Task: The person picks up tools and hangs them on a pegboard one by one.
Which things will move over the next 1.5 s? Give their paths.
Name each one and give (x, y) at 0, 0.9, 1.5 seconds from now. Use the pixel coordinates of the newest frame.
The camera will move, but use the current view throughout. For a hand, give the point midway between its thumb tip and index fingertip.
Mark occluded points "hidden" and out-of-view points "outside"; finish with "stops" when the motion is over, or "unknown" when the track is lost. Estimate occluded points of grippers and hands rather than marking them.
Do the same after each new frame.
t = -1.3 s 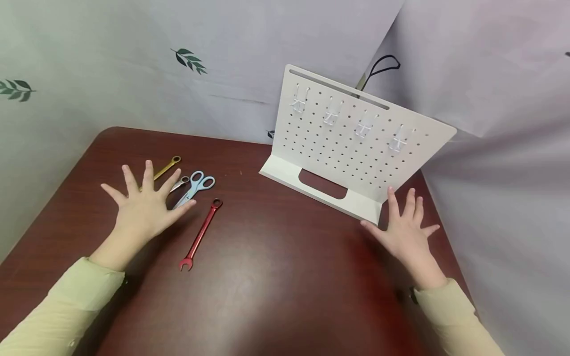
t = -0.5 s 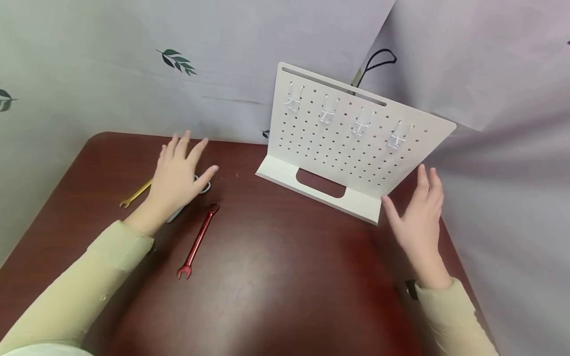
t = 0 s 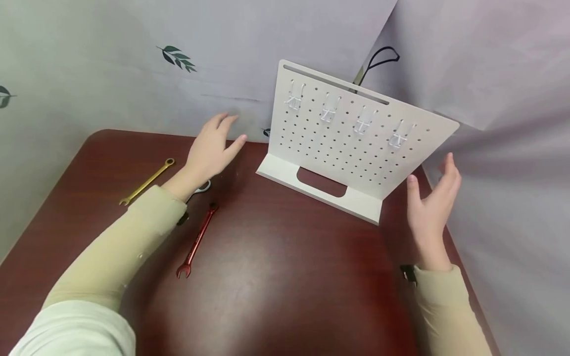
left hand: (235, 124) (272, 113) (271, 115)
right hand: (432, 163) (415, 161) (409, 159)

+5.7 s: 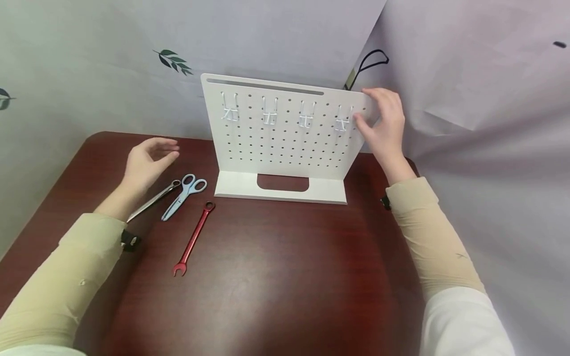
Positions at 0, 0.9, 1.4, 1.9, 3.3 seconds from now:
gold wrench: (135, 187) (135, 187) (149, 179) (148, 179) (152, 159)
left hand: (169, 148) (140, 174) (140, 178) (139, 179) (147, 158)

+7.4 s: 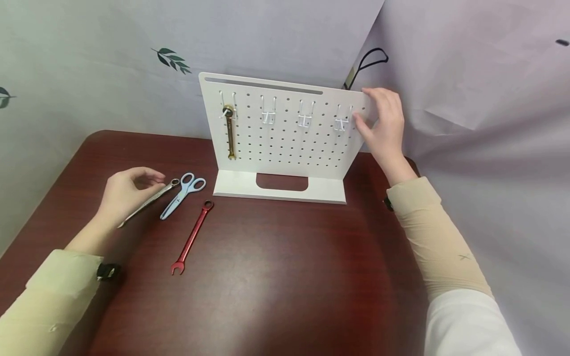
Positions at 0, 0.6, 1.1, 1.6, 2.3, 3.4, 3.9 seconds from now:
silver wrench: (146, 204) (150, 200) (151, 199) (147, 202) (146, 193) (234, 160) (249, 155)
left hand: (154, 182) (148, 196) (148, 197) (148, 198) (148, 185) (235, 153) (247, 146)

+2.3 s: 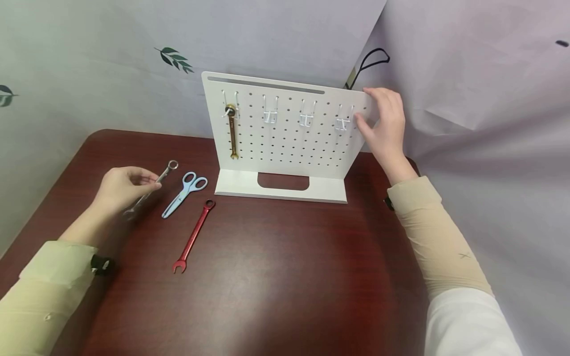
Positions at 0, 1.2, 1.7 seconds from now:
silver wrench: (151, 190) (240, 159) (253, 154)
left hand: (151, 184) (237, 152) (249, 145)

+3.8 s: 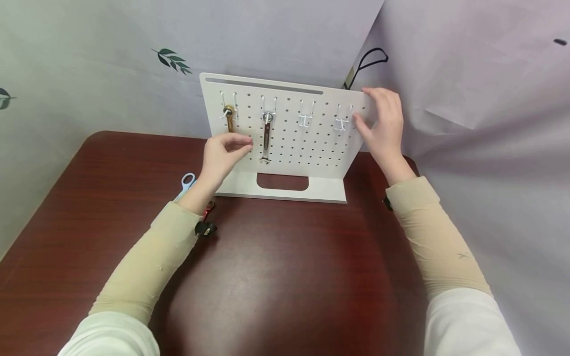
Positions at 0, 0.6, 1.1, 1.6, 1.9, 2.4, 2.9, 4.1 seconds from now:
light blue scissors: (184, 189) (184, 189) (184, 189) (184, 189) (184, 189) (185, 194) (183, 193) (238, 167)

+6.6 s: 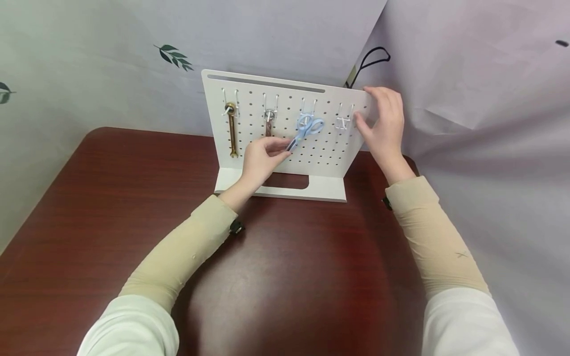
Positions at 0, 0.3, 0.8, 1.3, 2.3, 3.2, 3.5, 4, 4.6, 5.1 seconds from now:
red wrench: (195, 235) (195, 235) (195, 235) (195, 235) (195, 234) (195, 232) (192, 231) (190, 228) (205, 225) (241, 210)
left hand: (286, 146) (278, 150) (250, 168) (214, 186) (193, 223) (192, 221) (192, 221) (193, 221) (207, 218) (243, 206)

